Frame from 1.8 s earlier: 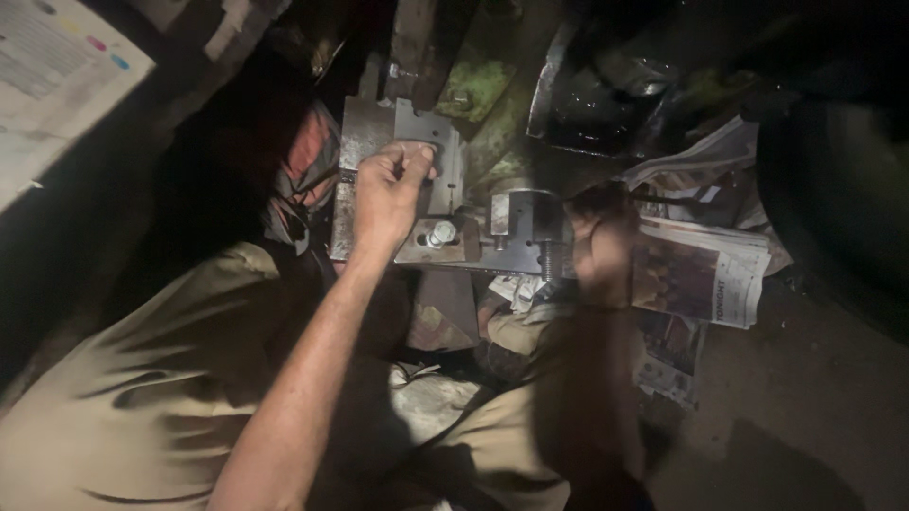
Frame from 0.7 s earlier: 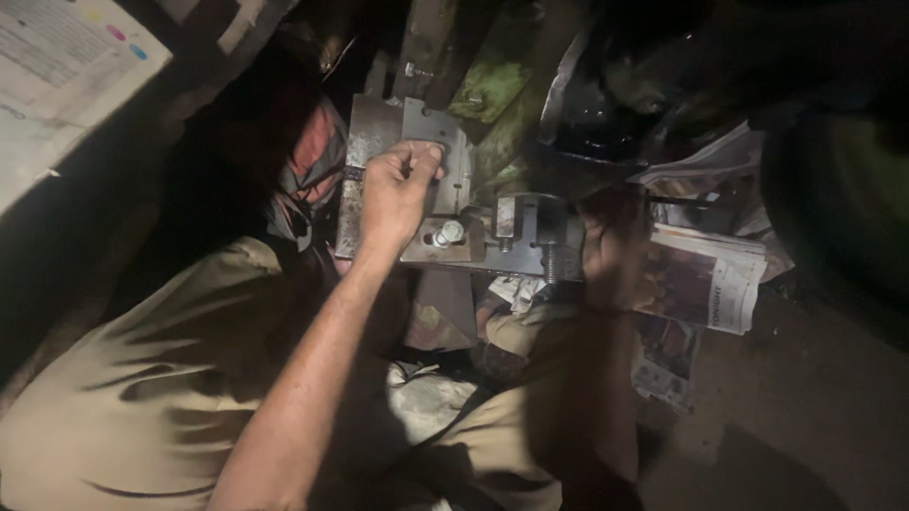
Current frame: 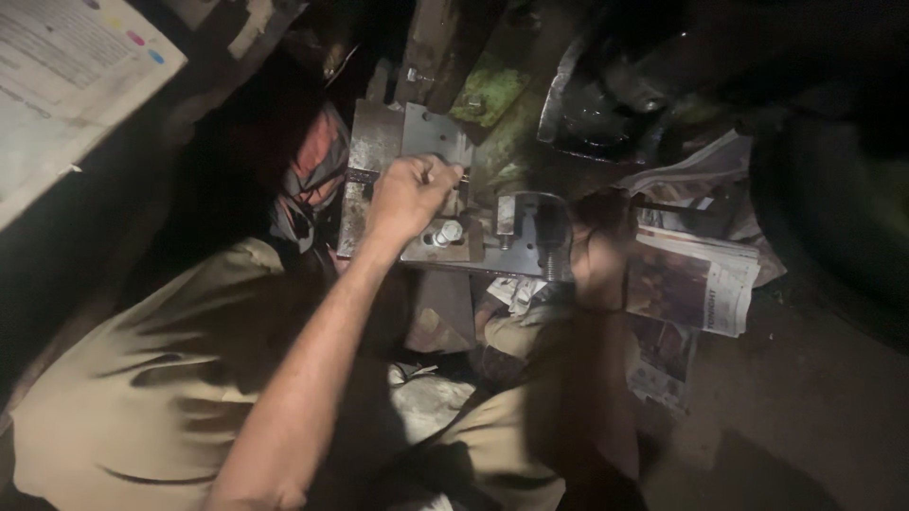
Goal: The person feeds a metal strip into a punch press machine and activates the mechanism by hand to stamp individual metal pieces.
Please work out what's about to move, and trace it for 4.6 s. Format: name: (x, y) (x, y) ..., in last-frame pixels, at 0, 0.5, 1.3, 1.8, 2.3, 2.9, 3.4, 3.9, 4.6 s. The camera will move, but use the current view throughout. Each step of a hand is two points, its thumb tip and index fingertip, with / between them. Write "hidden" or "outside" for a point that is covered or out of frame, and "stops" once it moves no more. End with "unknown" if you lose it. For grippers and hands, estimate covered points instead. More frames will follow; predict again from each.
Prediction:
long thin brass strip: (464, 176) (538, 187) (648, 204) (637, 204) (644, 204) (611, 202) (610, 202) (605, 203) (599, 205)
right hand: (626, 195)/(612, 206) (615, 200)/(599, 197) (615, 207)/(605, 192) (609, 212)/(587, 195) (627, 194)/(599, 191) (627, 196)/(600, 195) (626, 197)/(599, 196) (623, 196)/(596, 194) (628, 200)/(601, 200)

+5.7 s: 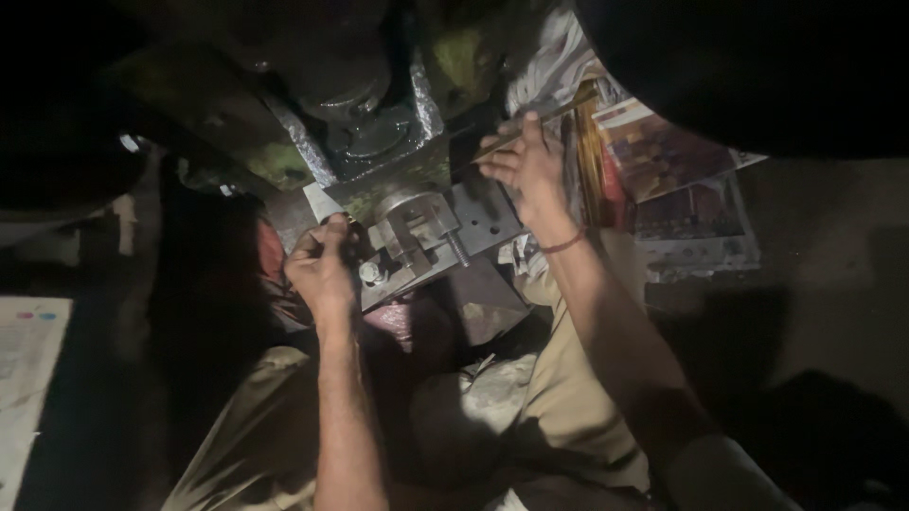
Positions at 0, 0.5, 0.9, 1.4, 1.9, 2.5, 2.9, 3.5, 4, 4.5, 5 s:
left hand: (335, 219)/(342, 235) (337, 219)/(346, 233) (346, 212)/(363, 230) (341, 212)/(359, 222) (335, 214)/(353, 222) (348, 212)/(368, 233) (349, 209)/(369, 225) (339, 210)/(360, 219) (348, 209)/(370, 228) (350, 208)/(369, 227) (339, 209)/(362, 219)

